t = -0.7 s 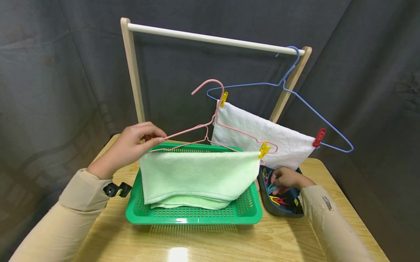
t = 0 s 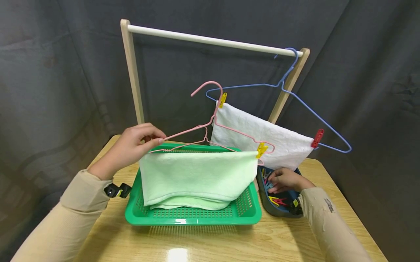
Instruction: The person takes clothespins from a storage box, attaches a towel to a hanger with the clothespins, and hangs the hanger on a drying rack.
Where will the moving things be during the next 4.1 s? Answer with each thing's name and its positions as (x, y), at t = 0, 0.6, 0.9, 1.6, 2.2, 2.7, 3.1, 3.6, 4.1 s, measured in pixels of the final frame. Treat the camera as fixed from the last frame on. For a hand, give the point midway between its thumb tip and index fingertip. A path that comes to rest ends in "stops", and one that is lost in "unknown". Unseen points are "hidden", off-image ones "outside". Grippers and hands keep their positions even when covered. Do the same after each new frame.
pink wire hanger: (213, 120) (212, 121) (213, 121) (214, 120) (217, 120) (218, 118) (222, 117) (230, 107) (250, 90)
light green towel: (197, 175) (197, 175) (197, 175) (198, 176) (199, 175) (201, 174) (203, 172) (210, 168) (228, 162)
yellow clothespin: (261, 150) (261, 150) (262, 150) (263, 151) (267, 151) (269, 151) (271, 149) (285, 140) (315, 130)
light blue clothespin: (269, 186) (268, 187) (270, 188) (270, 185) (272, 177) (276, 172) (272, 170) (265, 158) (267, 147)
right hand: (273, 184) (273, 186) (276, 189) (277, 186) (280, 177) (285, 170) (282, 167) (275, 155) (277, 144)

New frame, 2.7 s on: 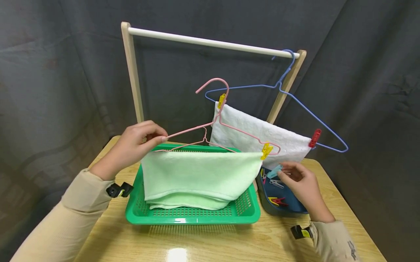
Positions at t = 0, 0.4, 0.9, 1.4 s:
pink wire hanger: (217, 119) (221, 118) (229, 108) (248, 92)
light green towel: (200, 174) (203, 172) (209, 168) (227, 162)
yellow clothespin: (266, 151) (269, 149) (282, 140) (311, 131)
light blue clothespin: (274, 172) (270, 169) (263, 158) (265, 147)
left hand: (168, 141) (170, 139) (174, 132) (185, 123)
right hand: (282, 169) (280, 166) (273, 155) (274, 144)

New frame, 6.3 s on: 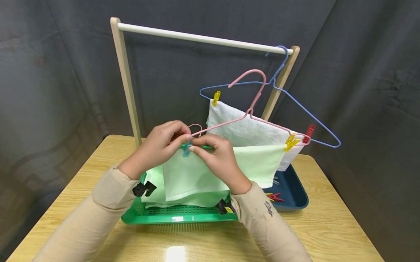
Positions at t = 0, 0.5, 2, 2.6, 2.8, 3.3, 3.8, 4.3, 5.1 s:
pink wire hanger: (249, 114) (252, 119) (245, 118) (238, 117) (236, 117) (235, 119) (235, 120) (233, 120) (244, 115)
light green towel: (219, 170) (218, 171) (214, 174) (210, 173) (208, 174) (206, 173) (206, 175) (207, 175) (211, 169)
yellow clothespin: (291, 143) (289, 148) (287, 152) (282, 151) (280, 151) hidden hidden hidden hidden
light blue clothespin: (187, 148) (188, 150) (182, 151) (177, 150) (175, 151) (174, 151) (173, 152) (173, 152) (180, 141)
left hand: (192, 139) (194, 141) (187, 141) (182, 141) (181, 141) (178, 141) (177, 142) (176, 143) (143, 133)
right hand: (191, 147) (192, 146) (200, 148) (228, 138) (238, 134) (255, 128) (257, 130) (255, 130) (264, 127)

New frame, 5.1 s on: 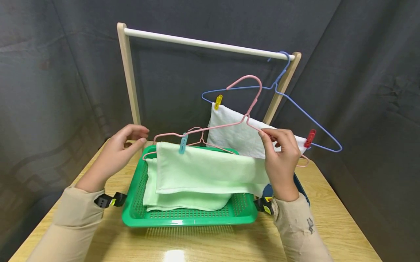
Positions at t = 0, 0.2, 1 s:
pink wire hanger: (246, 119) (249, 117) (262, 103)
light green towel: (214, 172) (215, 169) (224, 161)
light blue clothespin: (183, 143) (185, 140) (195, 128)
left hand: (147, 136) (139, 141) (141, 160)
right hand: (266, 130) (269, 128) (281, 118)

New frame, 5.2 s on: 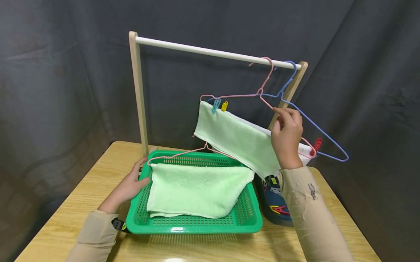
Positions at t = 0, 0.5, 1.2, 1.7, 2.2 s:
right hand: (282, 112) (281, 119) (284, 141) (277, 155) (271, 175)

